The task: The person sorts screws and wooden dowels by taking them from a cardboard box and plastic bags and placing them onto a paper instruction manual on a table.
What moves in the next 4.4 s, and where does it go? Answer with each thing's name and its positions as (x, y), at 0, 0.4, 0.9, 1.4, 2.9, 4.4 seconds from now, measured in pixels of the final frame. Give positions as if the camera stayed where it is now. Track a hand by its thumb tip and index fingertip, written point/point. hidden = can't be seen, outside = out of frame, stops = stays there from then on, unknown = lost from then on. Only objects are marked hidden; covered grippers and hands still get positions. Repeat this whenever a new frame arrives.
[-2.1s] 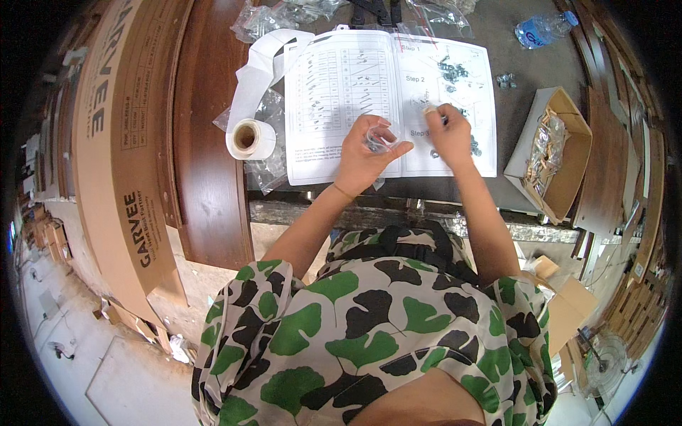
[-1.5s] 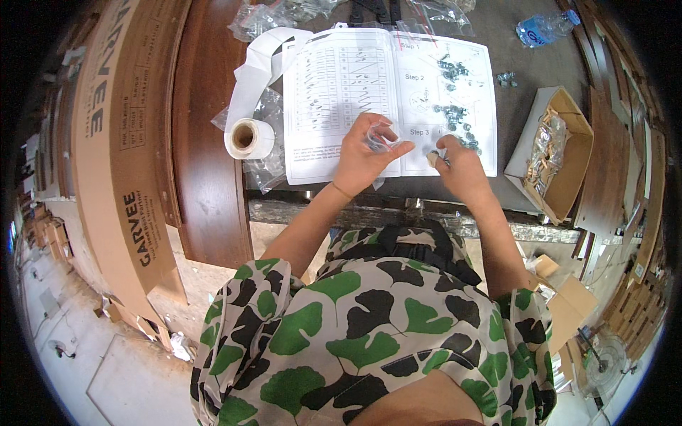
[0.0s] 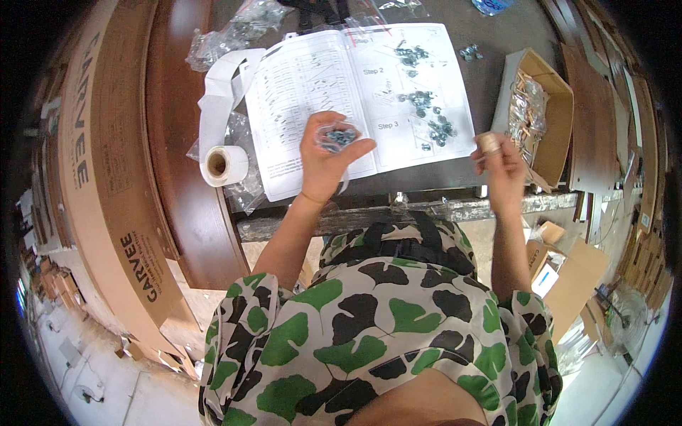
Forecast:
clear zip bag of metal fasteners: (337, 137) (345, 138) (344, 138) (339, 138) (332, 141) (413, 134)
handful of metal cam locks: (440, 130) (440, 130) (440, 130) (440, 130) (428, 122) (434, 123)
left hand: (371, 145)/(342, 119) (377, 149)/(350, 121) (374, 148)/(347, 123) (370, 147)/(343, 122) (364, 146)/(338, 125) (438, 159)/(417, 113)
right hand: (487, 140)/(479, 140) (434, 170)/(443, 148) (435, 170)/(447, 142) (436, 168)/(446, 140) (423, 137)/(432, 127) (457, 90)/(425, 91)

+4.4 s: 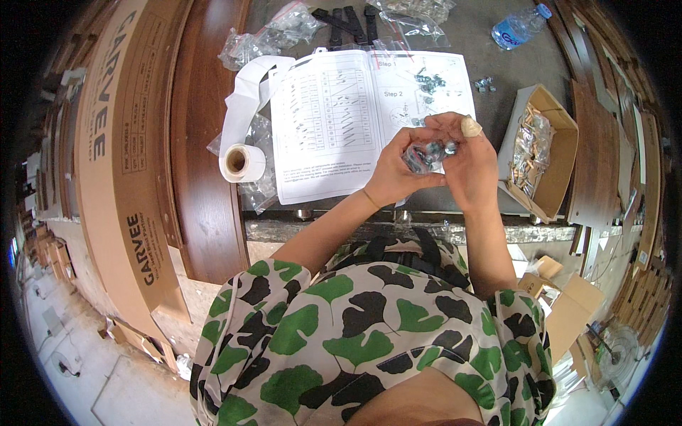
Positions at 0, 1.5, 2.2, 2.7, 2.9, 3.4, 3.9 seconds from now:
clear zip bag of metal fasteners: (424, 157) (365, 163) (366, 163) (363, 162) (364, 162) (366, 161) (362, 156)
handful of metal cam locks: (433, 125) (433, 125) (433, 125) (433, 125) (434, 125) (435, 127) (420, 115)
left hand: (445, 182)/(430, 138) (399, 185)/(373, 139) (400, 186)/(375, 140) (396, 182)/(372, 139) (397, 182)/(373, 139) (396, 181)/(374, 138) (393, 173)/(371, 135)
right hand: (469, 120)/(440, 118) (435, 163)/(438, 141) (430, 159)/(435, 133) (429, 160)/(436, 131) (429, 161)/(437, 134) (428, 143)/(459, 118) (413, 122)/(420, 117)

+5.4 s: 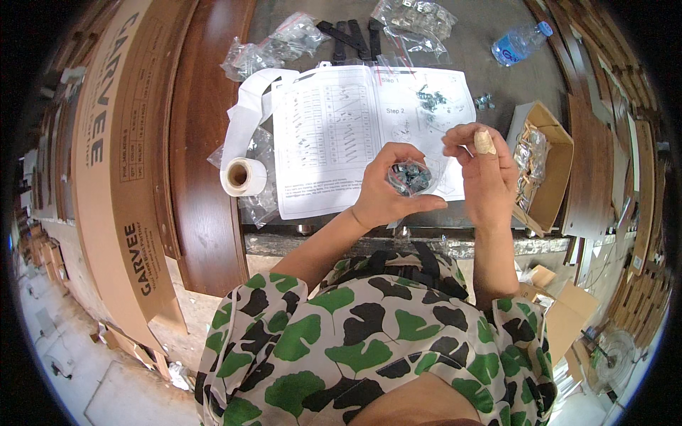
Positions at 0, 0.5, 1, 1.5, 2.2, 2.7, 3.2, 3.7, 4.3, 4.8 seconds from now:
clear zip bag of metal fasteners: (409, 177) (413, 176) (418, 182) (410, 179) (375, 163) (370, 156) stops
left hand: (437, 205)/(417, 159) (441, 211)/(422, 155) (436, 221)/(421, 147) (439, 208)/(422, 161) (401, 183)/(383, 148) (397, 175)/(378, 146) (401, 174)/(379, 144) (398, 171)/(379, 150) stops
right hand: (484, 133)/(460, 131) (437, 176)/(435, 181) (440, 175)/(440, 177) (441, 174)/(440, 178) (435, 128)/(440, 109) (433, 130)/(437, 113) (432, 126)/(437, 106) (435, 132)/(438, 112) (430, 128)/(438, 113) (431, 126)/(441, 109)

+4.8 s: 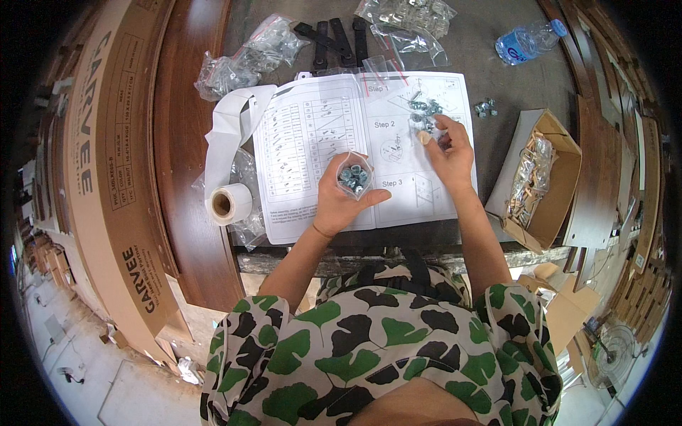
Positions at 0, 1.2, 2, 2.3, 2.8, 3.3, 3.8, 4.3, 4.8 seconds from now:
clear zip bag of metal fasteners: (355, 176) (357, 174) (361, 175) (378, 175) (397, 171) (392, 171) (397, 182) (402, 184) (425, 185)
handful of metal cam locks: (425, 112) (425, 111) (422, 115) (457, 127) (436, 165) hidden hidden hidden hidden
left hand: (385, 194)/(365, 170) (390, 198)/(367, 164) (392, 193)/(370, 164) (410, 195)/(385, 160) (422, 192)/(396, 156) (422, 193)/(391, 153) (425, 199)/(391, 157) (405, 205)/(383, 167) (420, 165)/(430, 164)
right hand: (425, 138)/(436, 118) (425, 136)/(437, 113) (416, 121)/(427, 114) (467, 104)/(452, 113) (450, 131)/(437, 146) (450, 154)/(433, 148) (418, 180)/(428, 165) (434, 189)/(435, 182) (456, 185)/(452, 181)

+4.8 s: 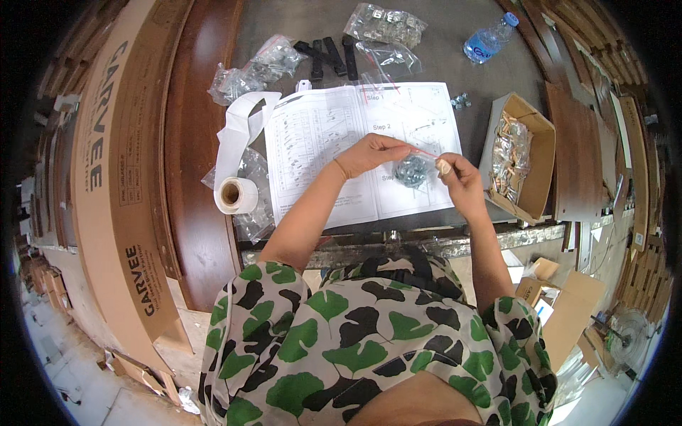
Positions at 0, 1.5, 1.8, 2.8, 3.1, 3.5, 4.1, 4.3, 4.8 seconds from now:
clear zip bag of metal fasteners: (413, 169) (412, 171) (414, 172) (378, 134) (262, 41) (235, 48) stops
left hand: (407, 152)/(416, 152) (413, 150)/(420, 152) (417, 155)/(420, 154) (368, 112)/(370, 111) (241, 25)/(241, 28) (214, 50)/(214, 51) (372, 166)/(371, 144) (404, 184)/(405, 157) (428, 188)/(428, 172)
right hand: (440, 165)/(437, 164) (428, 161)/(430, 157) (428, 162)/(430, 156) (438, 137)/(436, 131) (465, 163)/(462, 161) (448, 176)/(446, 174) (521, 194)/(518, 187) (534, 188)/(531, 181) (531, 167)/(526, 163)

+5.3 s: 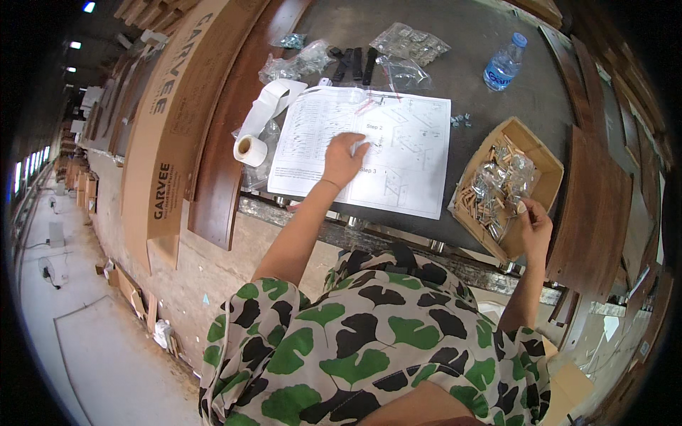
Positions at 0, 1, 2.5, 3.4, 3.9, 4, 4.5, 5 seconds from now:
cardboard box of wooden dowels: (506, 189) (490, 177) (490, 153) stops
empty clear zip bag with red strip: (370, 108) (374, 102) (351, 103) stops
left hand: (367, 145)/(362, 139) (367, 111)/(363, 114) (341, 106)/(343, 109) (346, 111)/(347, 111) (352, 113)/(350, 115) (353, 116)/(350, 115) (354, 115)/(353, 114) (347, 110)/(349, 109)
right hand: (521, 207)/(522, 202) (477, 155)/(478, 147) (378, 106)/(371, 91) (407, 65)/(415, 59) (395, 69)/(396, 64) (376, 72)/(379, 67) (352, 76)/(365, 68) (399, 77)/(402, 70)

